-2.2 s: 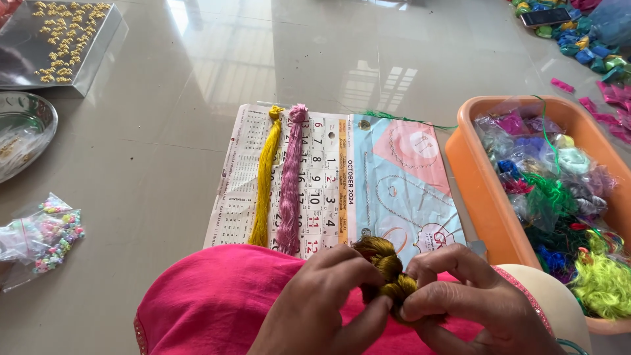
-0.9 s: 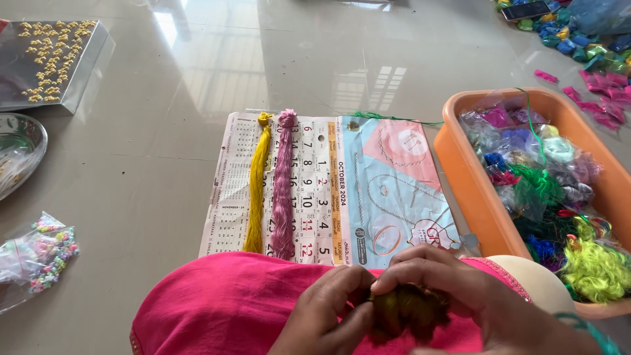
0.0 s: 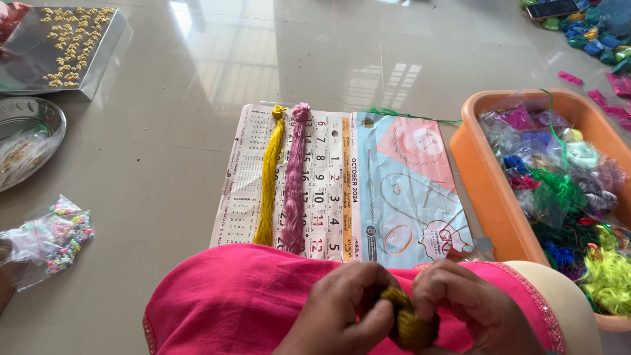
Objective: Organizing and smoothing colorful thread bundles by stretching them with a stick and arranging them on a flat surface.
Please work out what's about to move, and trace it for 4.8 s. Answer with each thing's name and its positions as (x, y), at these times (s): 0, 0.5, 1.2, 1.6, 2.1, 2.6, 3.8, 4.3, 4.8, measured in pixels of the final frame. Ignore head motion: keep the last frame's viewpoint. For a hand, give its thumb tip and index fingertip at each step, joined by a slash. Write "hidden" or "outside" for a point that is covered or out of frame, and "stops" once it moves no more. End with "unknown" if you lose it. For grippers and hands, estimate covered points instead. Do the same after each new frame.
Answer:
olive-brown thread bundle: (408, 319) (397, 283) (395, 277) (400, 283) (389, 245) (411, 215) (410, 159) (395, 208) (364, 198)
left hand: (386, 311)/(387, 299) (376, 283)/(380, 258) (373, 274)/(378, 261) (381, 278)/(384, 268) (367, 252)/(378, 245) (384, 232)/(402, 238) (400, 228)/(379, 179) (319, 247)/(323, 238) (326, 241)/(315, 235)
right hand: outside/(428, 328) (427, 325)/(414, 286) (407, 302)/(414, 278) (400, 315)/(417, 295) (424, 269)/(428, 241) (405, 228)/(392, 195) (439, 134)/(427, 130) (485, 175)/(470, 173) (426, 155)/(426, 145)

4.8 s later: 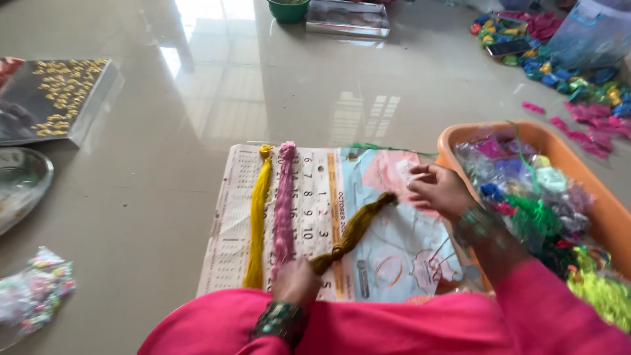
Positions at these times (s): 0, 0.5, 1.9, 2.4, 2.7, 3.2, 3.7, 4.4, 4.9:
olive-brown thread bundle: (355, 231) (366, 218) (360, 226) (365, 180) (375, 174) (449, 290) (467, 341) (343, 245) (354, 228)
left hand: (317, 276)/(307, 270) (328, 264)/(316, 250) (308, 242)/(303, 239) (312, 239)/(308, 232) (334, 252)/(308, 199) (378, 344)/(378, 339) outside (336, 250)/(336, 232) (327, 222)/(321, 213)

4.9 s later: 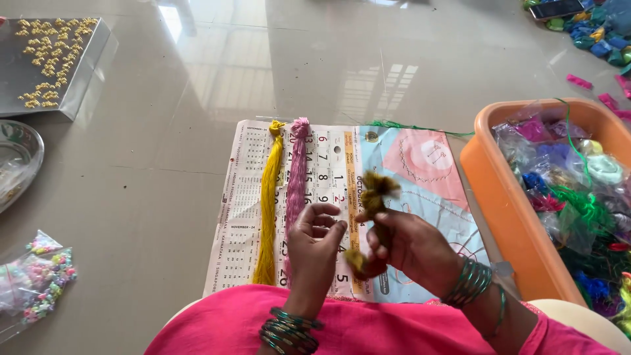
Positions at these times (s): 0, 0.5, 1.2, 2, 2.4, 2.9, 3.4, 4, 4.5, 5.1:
olive-brown thread bundle: (377, 229) (373, 254) (361, 256) (352, 278) (355, 271) (356, 243) (306, 261) (347, 199) (406, 174) (394, 160)
left hand: (346, 222)/(338, 211) (358, 232)/(360, 217) (354, 239)/(356, 238) (353, 244)/(353, 257) (350, 250)/(344, 246) (367, 249)/(369, 233) (292, 220)/(288, 212) (291, 221)/(289, 220) (324, 231)/(308, 212) (349, 195)/(351, 184)
right hand: (383, 218)/(363, 218) (392, 221)/(381, 231) (366, 254)/(367, 235) (366, 266)/(355, 245) (366, 259)/(369, 245) (404, 209)/(389, 201) (358, 280)/(348, 253) (406, 158)/(388, 151) (438, 133)/(423, 117) (452, 106)/(454, 106)

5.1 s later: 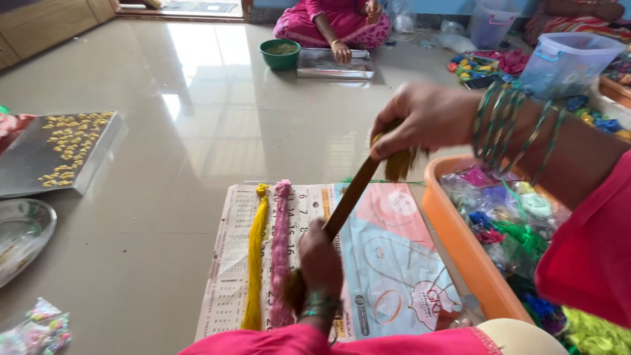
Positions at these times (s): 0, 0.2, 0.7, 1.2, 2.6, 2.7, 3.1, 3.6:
olive-brown thread bundle: (350, 199) (353, 207) (378, 220) (364, 215) (370, 225) (358, 230) (361, 218) (380, 217)
left hand: (323, 233)/(323, 224) (321, 267)/(306, 256) (388, 198)/(388, 195) (368, 269)/(309, 240) (382, 214)/(380, 154) (394, 192)/(403, 169) (340, 271)/(344, 276) (398, 218)/(371, 176)
right hand: (372, 156)/(378, 155) (384, 140)/(388, 141) (402, 185)/(376, 181) (395, 180)/(376, 179) (402, 184)/(369, 181) (403, 181)/(370, 179) (403, 173)/(381, 171) (401, 201)/(376, 195)

